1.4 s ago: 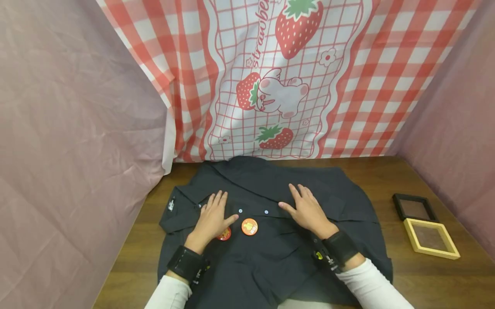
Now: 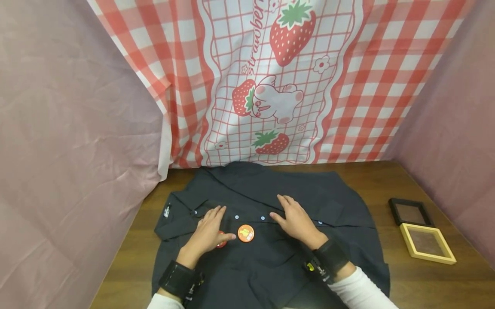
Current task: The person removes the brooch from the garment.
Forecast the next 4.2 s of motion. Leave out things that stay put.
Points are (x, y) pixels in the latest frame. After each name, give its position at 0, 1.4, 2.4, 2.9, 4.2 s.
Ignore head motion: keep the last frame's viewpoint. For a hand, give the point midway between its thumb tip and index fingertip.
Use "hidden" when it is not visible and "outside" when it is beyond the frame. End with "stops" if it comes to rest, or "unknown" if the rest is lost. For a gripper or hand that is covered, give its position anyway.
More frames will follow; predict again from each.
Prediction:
left hand: (235, 220) (237, 227) (242, 230) stops
right hand: (278, 203) (270, 210) (265, 216) (264, 216) (257, 221)

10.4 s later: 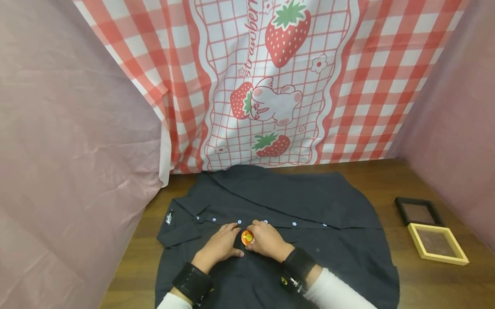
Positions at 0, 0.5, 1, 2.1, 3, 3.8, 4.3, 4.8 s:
round orange and yellow brooch: (247, 238) (248, 238) (248, 239) (252, 241) (254, 240) (258, 239) stops

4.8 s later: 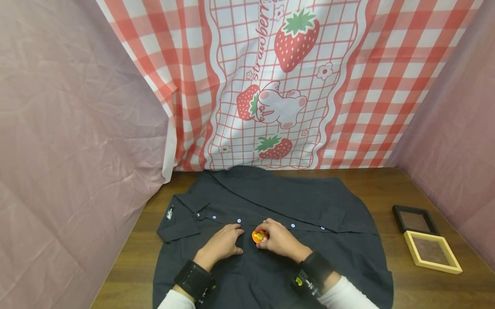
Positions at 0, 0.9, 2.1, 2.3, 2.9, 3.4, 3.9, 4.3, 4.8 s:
left hand: (247, 241) (247, 241) (254, 233) (255, 231) (257, 228) stops

